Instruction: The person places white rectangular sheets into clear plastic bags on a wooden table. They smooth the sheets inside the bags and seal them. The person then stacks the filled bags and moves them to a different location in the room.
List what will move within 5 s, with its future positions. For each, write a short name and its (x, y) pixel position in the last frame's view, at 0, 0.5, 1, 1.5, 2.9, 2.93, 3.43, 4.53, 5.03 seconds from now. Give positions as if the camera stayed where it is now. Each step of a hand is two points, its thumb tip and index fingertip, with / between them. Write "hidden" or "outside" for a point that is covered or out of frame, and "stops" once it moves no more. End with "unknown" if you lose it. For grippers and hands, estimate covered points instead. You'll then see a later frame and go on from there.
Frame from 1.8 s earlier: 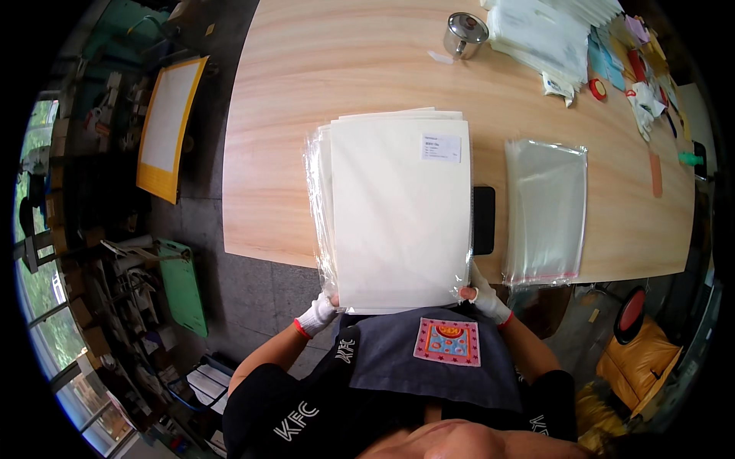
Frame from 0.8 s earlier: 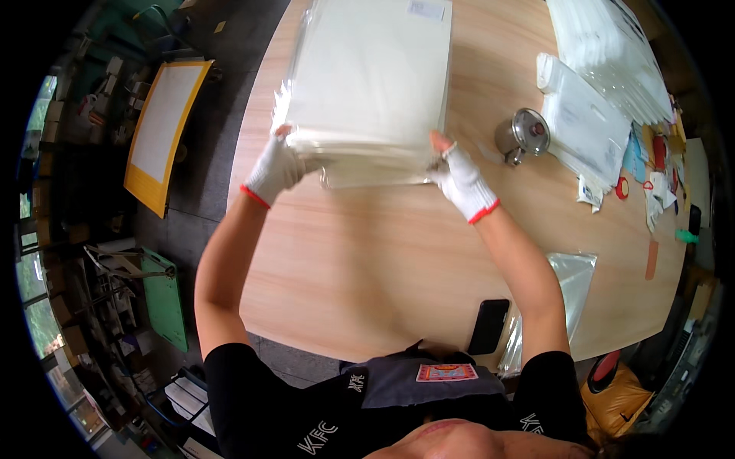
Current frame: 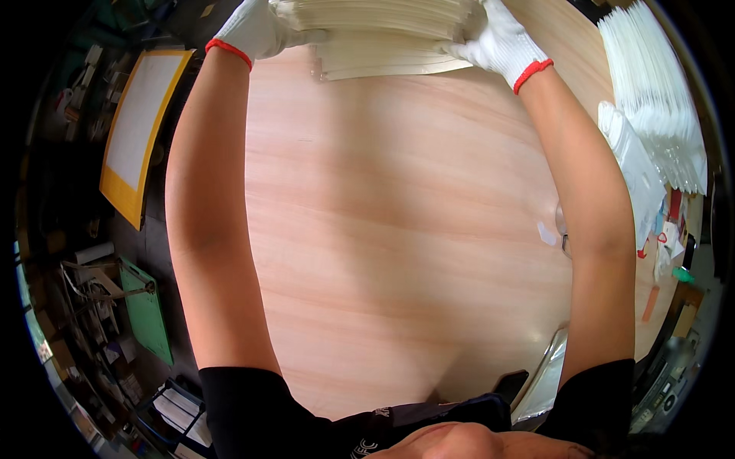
stack of bagged white sheets: (379, 21) outside stops
stack of clear plastic bags: (547, 376) (547, 376) (547, 376) (545, 360) (517, 381) (517, 384) (508, 383) outside outside
left hand: outside (255, 49)/(277, 48) (383, 292)/(383, 264) (554, 314)/(564, 282) (557, 340)/(562, 317) (556, 343)/(557, 323) (558, 334)/(550, 331) (473, 436)/(468, 434) (410, 454)/(415, 444)
right hand: outside (552, 3)/(516, 3) (605, 370)/(607, 358) (552, 392)/(560, 387) (498, 417)/(503, 410) (497, 418)/(501, 411) (492, 407)/(494, 403) outside outside

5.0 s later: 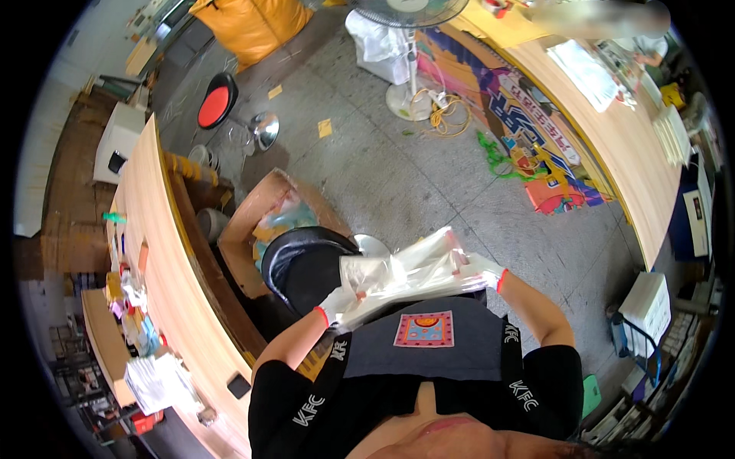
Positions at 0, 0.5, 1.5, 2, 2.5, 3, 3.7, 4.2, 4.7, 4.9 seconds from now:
stack of clear plastic bags: (404, 278) (400, 222) (291, 96) (274, 51) (277, 4) outside outside outside outside outside
left hand: (363, 296)/(356, 295) (347, 233)/(356, 229) (276, 128)/(281, 130) (257, 71)/(261, 74) (267, 12)/(267, 15) outside outside outside outside outside
right hand: (452, 270)/(450, 264) (461, 187)/(452, 190) (317, 70)/(314, 75) (292, 33)/(292, 34) outside outside outside outside outside outside

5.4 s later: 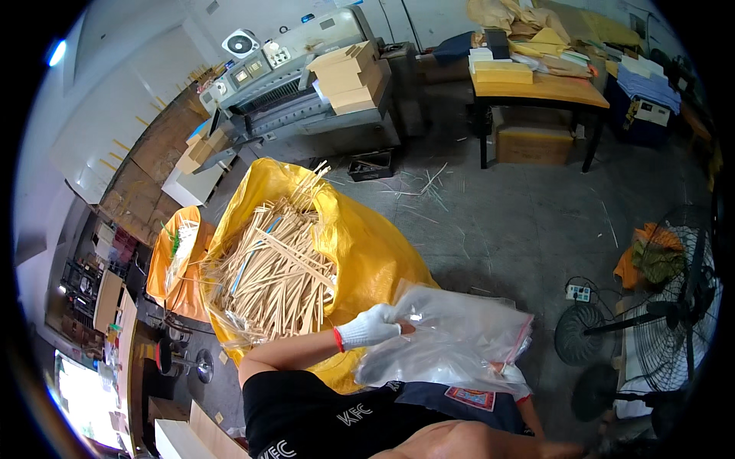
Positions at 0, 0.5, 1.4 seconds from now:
stack of clear plastic bags: (450, 336) (441, 325) (444, 270)
left hand: (405, 333)/(410, 327) (393, 320)/(398, 317) (407, 280)/(407, 277)
right hand: (491, 365)/(488, 364) (484, 346)/(481, 345) (488, 275)/(483, 277)

